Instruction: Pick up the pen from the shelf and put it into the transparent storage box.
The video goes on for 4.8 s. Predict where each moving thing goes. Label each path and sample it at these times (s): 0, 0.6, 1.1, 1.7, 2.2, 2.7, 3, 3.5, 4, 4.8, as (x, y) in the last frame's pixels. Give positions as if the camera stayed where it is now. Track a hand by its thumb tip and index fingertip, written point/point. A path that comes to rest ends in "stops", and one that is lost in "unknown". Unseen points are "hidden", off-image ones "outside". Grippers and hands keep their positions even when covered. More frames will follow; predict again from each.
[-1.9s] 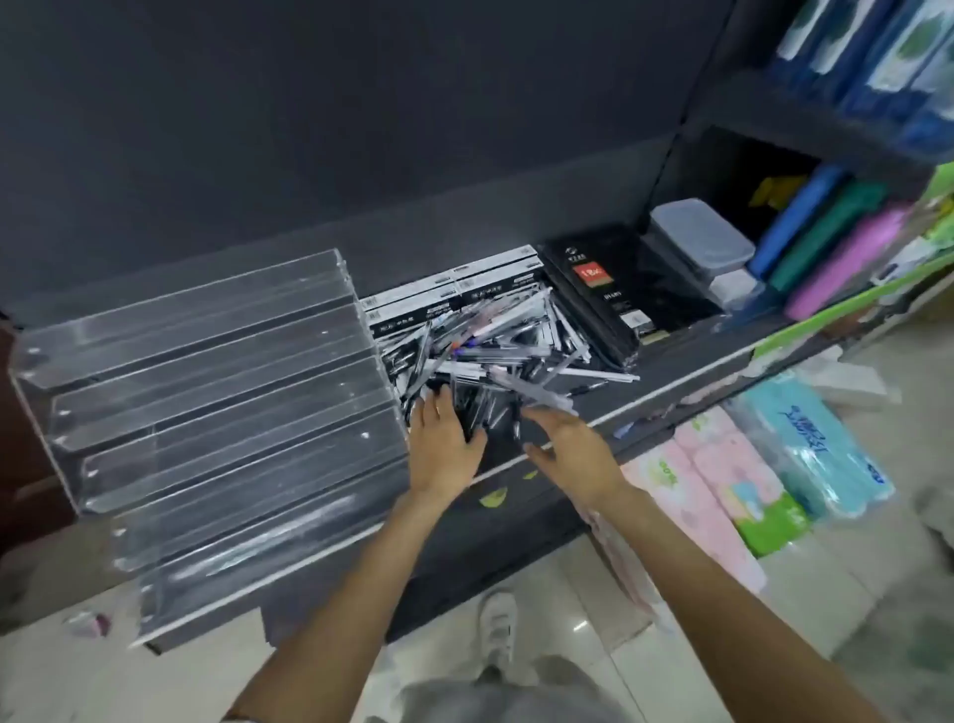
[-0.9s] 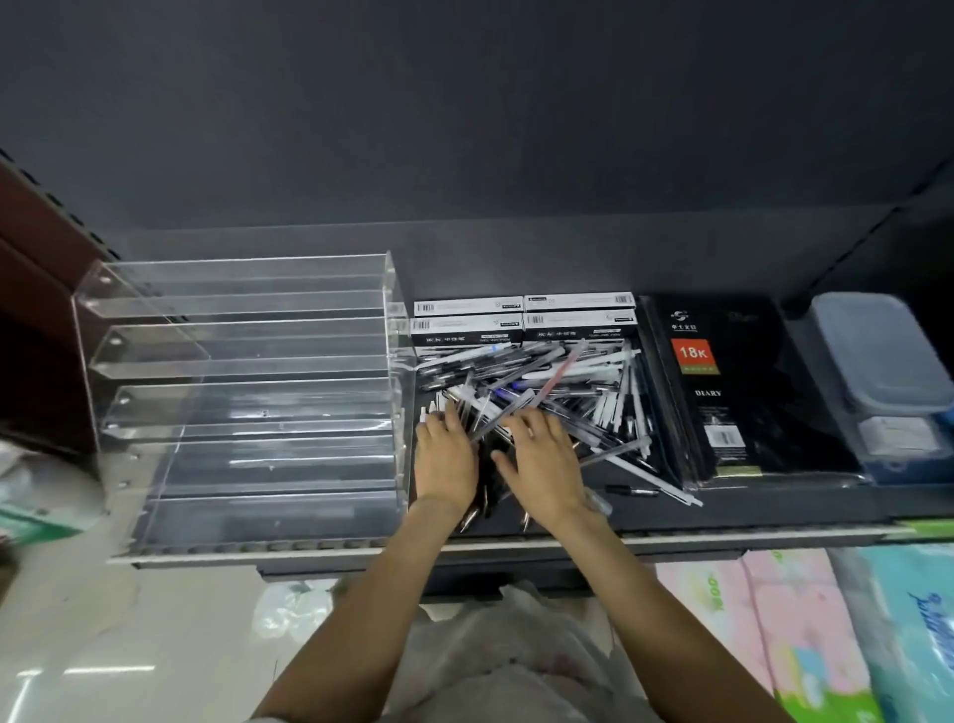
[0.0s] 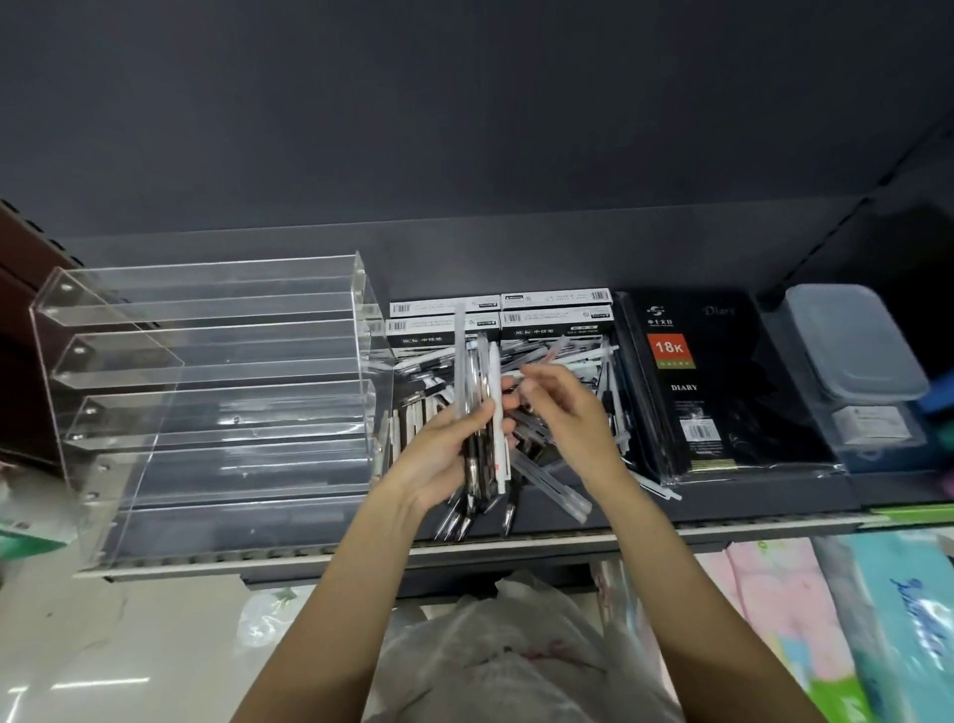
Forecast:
white pen with red mark: (496, 414) (525, 465) (531, 487) (532, 489) (514, 426) (531, 398) (512, 411) (459, 417) (388, 472) (93, 424)
frosted translucent pen: (461, 373) (496, 395) (505, 426) (518, 428) (465, 399) (497, 383) (489, 379) (451, 418) (367, 479) (66, 436)
clear pen with black grip: hidden hidden hidden hidden (593, 308) (550, 376) (528, 377) (486, 395) (390, 422) (177, 279)
clear pen with black grip: hidden hidden hidden hidden (585, 329) (538, 377) (514, 376) (472, 399) (377, 436) (109, 403)
clear pen with black grip: hidden hidden hidden hidden (581, 342) (529, 383) (509, 388) (467, 407) (366, 453) (70, 415)
left hand: (496, 403)/(517, 390) (525, 443)/(550, 429) (544, 471)/(569, 456) (546, 478)/(571, 459) (512, 409)/(527, 393) (545, 383)/(561, 353) (528, 388)/(549, 370) (501, 415)/(529, 401) (379, 442)/(381, 453) (54, 397)/(80, 395)
right hand: (522, 385)/(516, 372) (509, 407)/(503, 361) (506, 411)/(503, 394) (553, 383)/(543, 368) (657, 346)/(667, 326) (588, 415)/(594, 400) (547, 435)/(554, 427) (516, 443)/(511, 435) (429, 444)/(423, 457) (180, 265)/(165, 267)

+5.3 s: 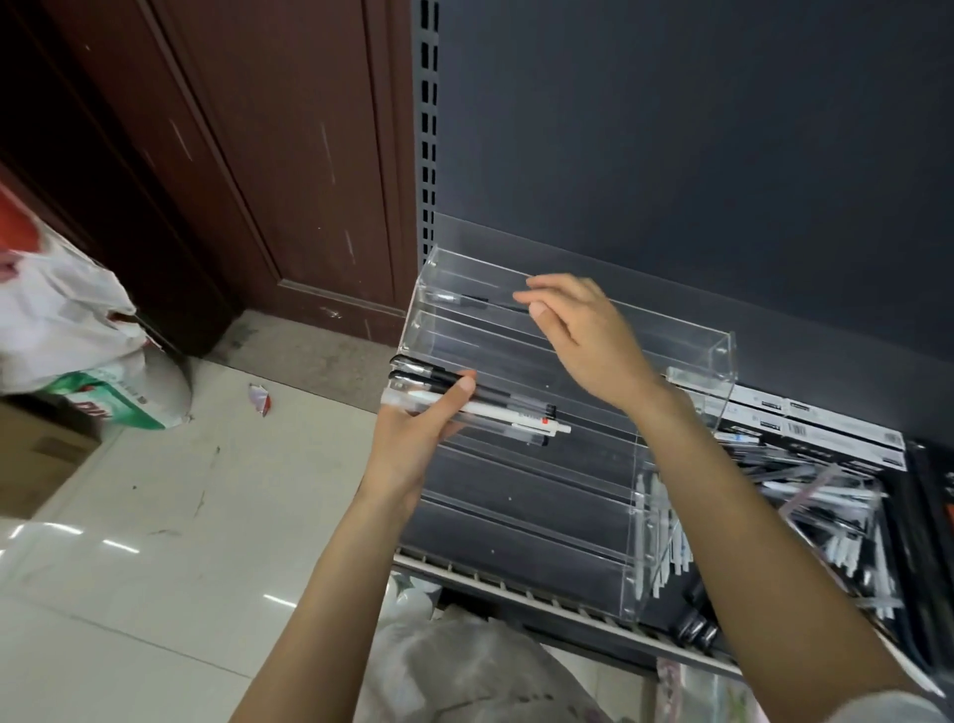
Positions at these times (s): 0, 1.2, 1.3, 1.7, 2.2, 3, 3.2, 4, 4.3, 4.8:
white pen with red mark: (489, 411) (502, 383) (501, 380) (507, 376) (479, 378) (643, 404) (624, 410) (623, 422) stops
frosted translucent pen: (465, 419) (476, 390) (474, 387) (483, 386) (454, 388) (490, 386) (493, 390) (628, 359) (670, 335) (636, 358)
clear pen with black grip: (474, 386) (501, 304) (495, 299) stops
clear pen with black grip: (470, 398) (484, 369) (482, 364) (526, 311) (499, 294) stops
left hand: (470, 375)/(475, 371) (480, 349)/(486, 339) (477, 347)/(482, 336) (490, 348)/(492, 334) (456, 350)/(460, 337) (489, 340)/(498, 352) (494, 344)/(498, 362) (633, 327)/(634, 335) (601, 325)/(599, 300) (598, 335)/(596, 338)
right hand: (535, 302)/(517, 295) (532, 292)/(516, 284) (538, 316)/(526, 311) (574, 330)/(567, 320) (539, 301)/(537, 299) (674, 417)/(669, 404) (648, 417)/(641, 415) (679, 385)/(679, 374) (715, 351)/(712, 345) (703, 354)/(666, 349)

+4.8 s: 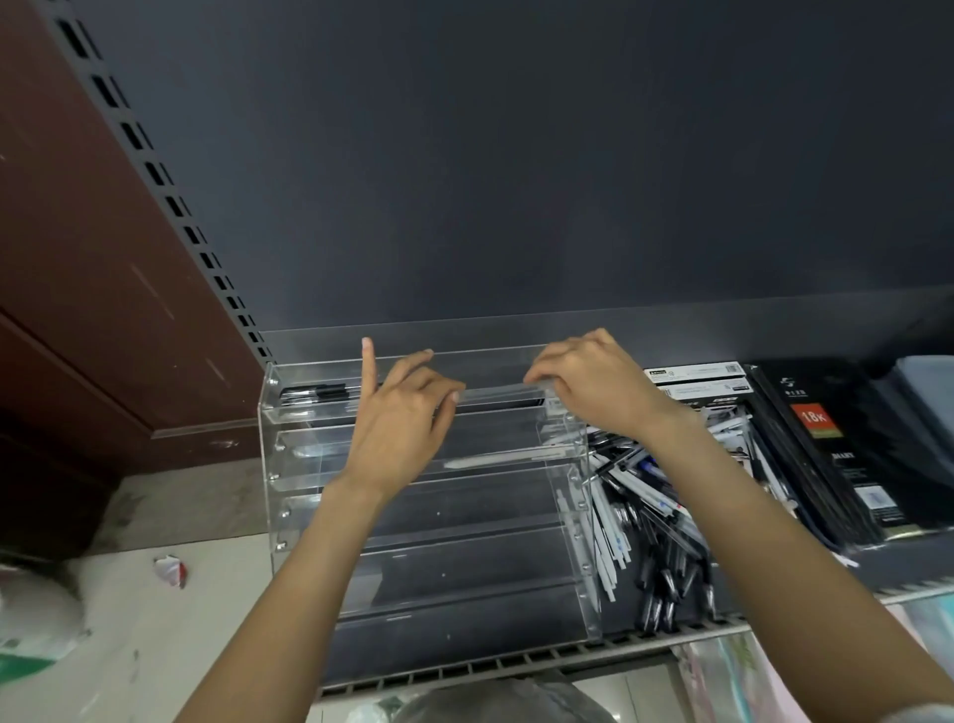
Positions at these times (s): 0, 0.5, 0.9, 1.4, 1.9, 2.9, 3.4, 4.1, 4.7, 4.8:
clear pen with black grip: hidden hidden hidden hidden hidden (675, 470) (736, 460) (745, 470) (776, 424) (773, 433)
clear pen with black grip: hidden hidden hidden hidden hidden (672, 473) (727, 459) (735, 480) (735, 429) (731, 434)
clear pen with black grip: hidden hidden hidden hidden hidden (658, 474) (719, 465) (725, 490) (733, 460) (730, 454)
left hand: (453, 390)/(457, 390) (457, 395)/(466, 370) (681, 529)/(691, 514) (695, 558)/(636, 510) (669, 545)/(624, 525) (697, 481)/(699, 487) (745, 465)/(764, 471) (758, 484)/(776, 486) (726, 438)/(720, 424) (727, 433)/(725, 417)
right hand: (549, 370)/(520, 376) (565, 384)/(545, 361) (727, 555)/(704, 526) (734, 584)/(729, 547) (719, 565)/(699, 531) (720, 514)/(710, 481) (766, 419)/(753, 390) (739, 439)/(728, 422) (796, 444)/(812, 445) (785, 457)/(803, 457)

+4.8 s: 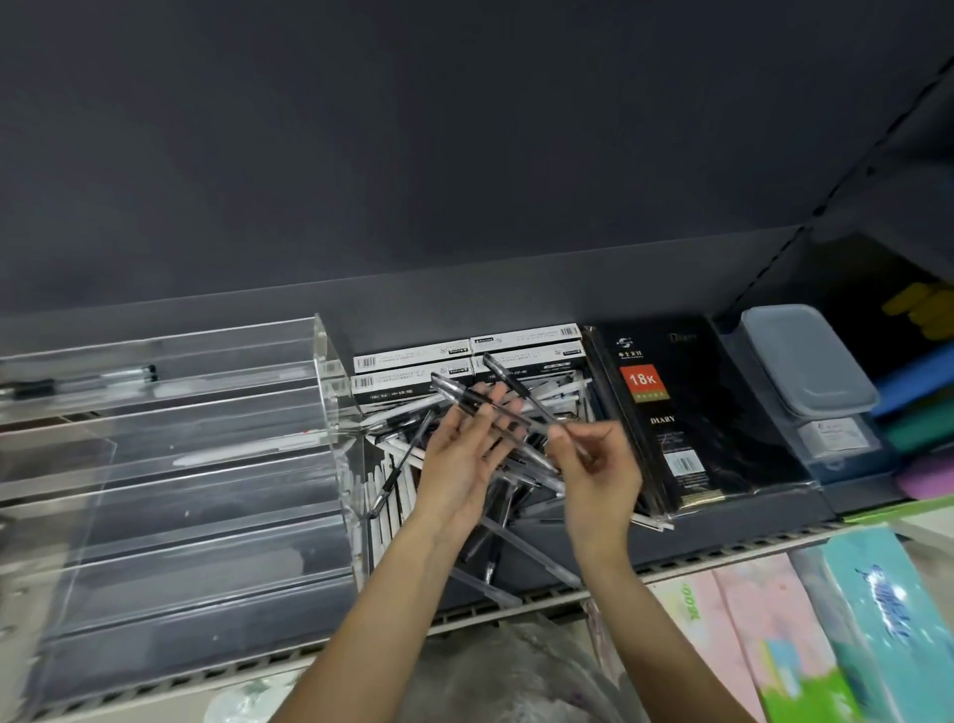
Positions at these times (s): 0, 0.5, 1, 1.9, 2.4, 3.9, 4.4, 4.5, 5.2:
clear pen with black grip: (537, 405) (539, 427) (517, 463) (58, 371) (62, 373) stops
clear pen with black grip: (499, 408) (512, 433) (499, 468) (17, 537) (26, 494) (62, 371) stops
clear pen with black grip: (496, 431) (506, 447) (494, 480) outside outside outside (80, 362) (77, 364) (63, 363)
left hand: (492, 408)/(498, 390) (511, 428)/(515, 419) (517, 461)/(519, 453) outside outside outside outside outside outside
right hand: (551, 431)/(563, 431) (558, 444)/(563, 451) (540, 491)/(550, 500) (114, 374)/(107, 365) (113, 368)/(105, 368) outside (88, 367)/(85, 350) (81, 372)/(80, 350) (130, 414)/(108, 399)

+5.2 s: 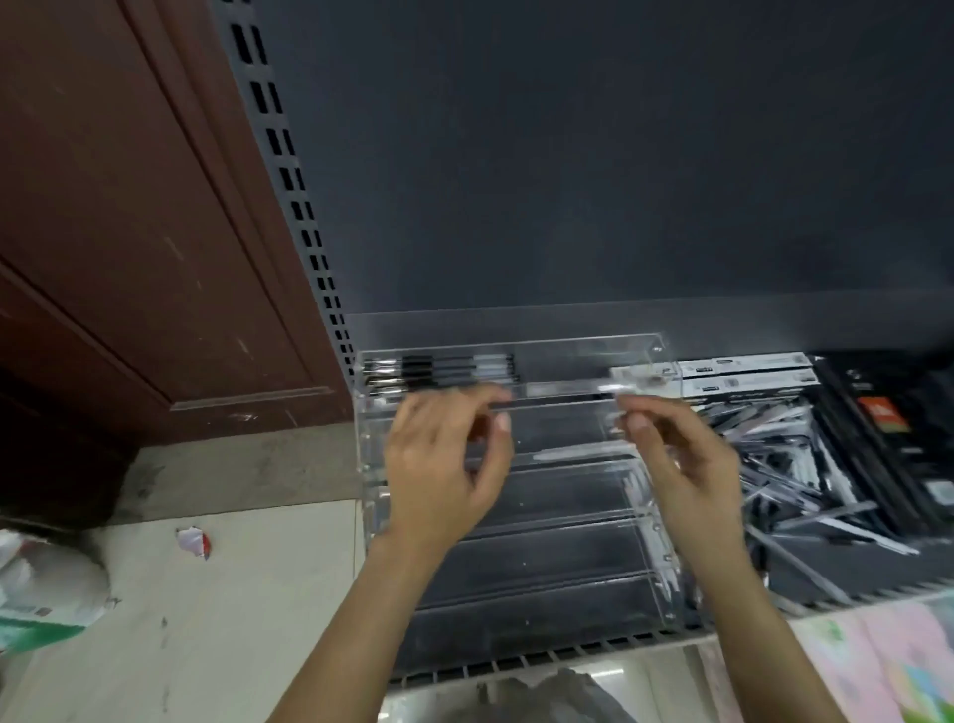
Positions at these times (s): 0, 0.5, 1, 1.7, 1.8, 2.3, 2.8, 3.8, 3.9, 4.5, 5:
bunch of clear and black pens: hidden hidden hidden hidden hidden (713, 474) (758, 436) (820, 455) (817, 454) (802, 455) (891, 510)
left hand: (498, 406)/(506, 388) (814, 615)/(822, 563) (760, 577)/(731, 499) (744, 511)/(714, 486) (742, 507)/(711, 487) (727, 469)/(719, 485) (768, 403)/(780, 412) (828, 413)/(826, 384) (824, 414)/(823, 385) (819, 435)/(819, 411) (915, 488)/(931, 486)
right hand: (631, 417)/(619, 403) (858, 647)/(855, 616) (784, 593)/(789, 534) (785, 556)/(782, 503) (786, 554)/(785, 502) (796, 535)/(806, 471) (843, 489)/(852, 454) (871, 505)/(862, 492) (878, 510)/(872, 494) outside (910, 457)/(929, 469)

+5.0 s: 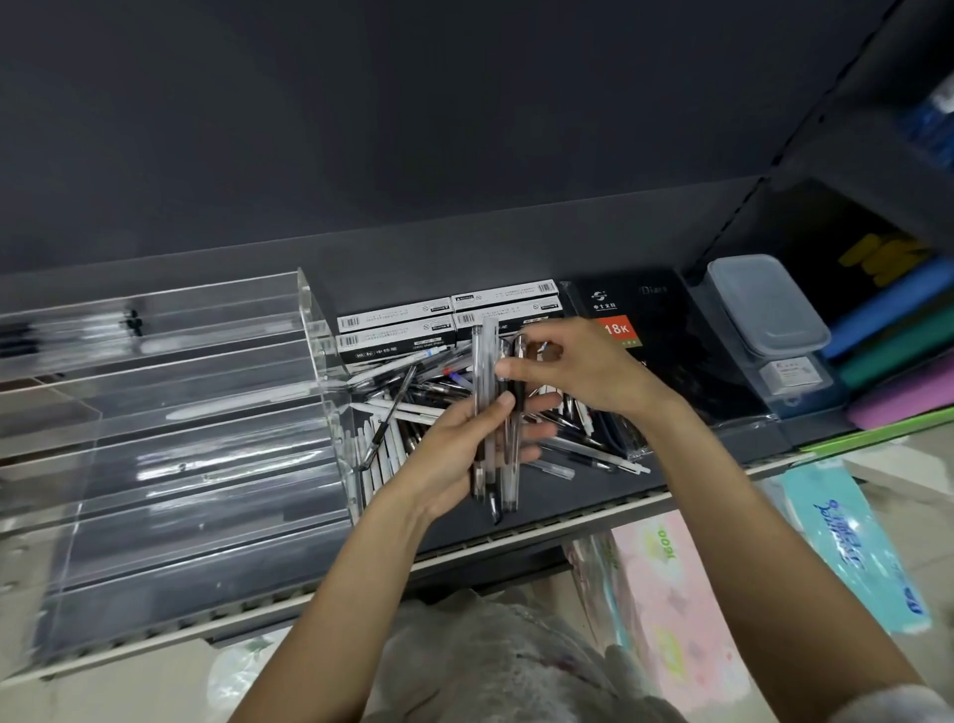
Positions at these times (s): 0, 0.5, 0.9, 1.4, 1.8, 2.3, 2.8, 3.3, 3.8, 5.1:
clear pen with black grip: (490, 402) (502, 404) (534, 270) (511, 354) (495, 376) (376, 434) (110, 424) (18, 332) (2, 331) (2, 331)
bunch of clear and black pens: (496, 420) (502, 437) (483, 420) (474, 373) (470, 389) (359, 463) (8, 534) outside outside outside
left hand: (513, 396)/(539, 391) (528, 416)/(552, 407) (496, 405)/(517, 387) (490, 354)/(506, 328) (484, 373)/(498, 344) (404, 452)/(412, 464) (48, 505)/(70, 540) outside outside outside
right hand: (495, 364)/(525, 374) (489, 360)/(485, 352) (602, 262)/(613, 260) (546, 409)/(541, 393) (541, 424)/(535, 407) (448, 460)/(438, 452) (183, 439)/(170, 428) (70, 321)/(74, 314) (15, 340)/(11, 330) outside

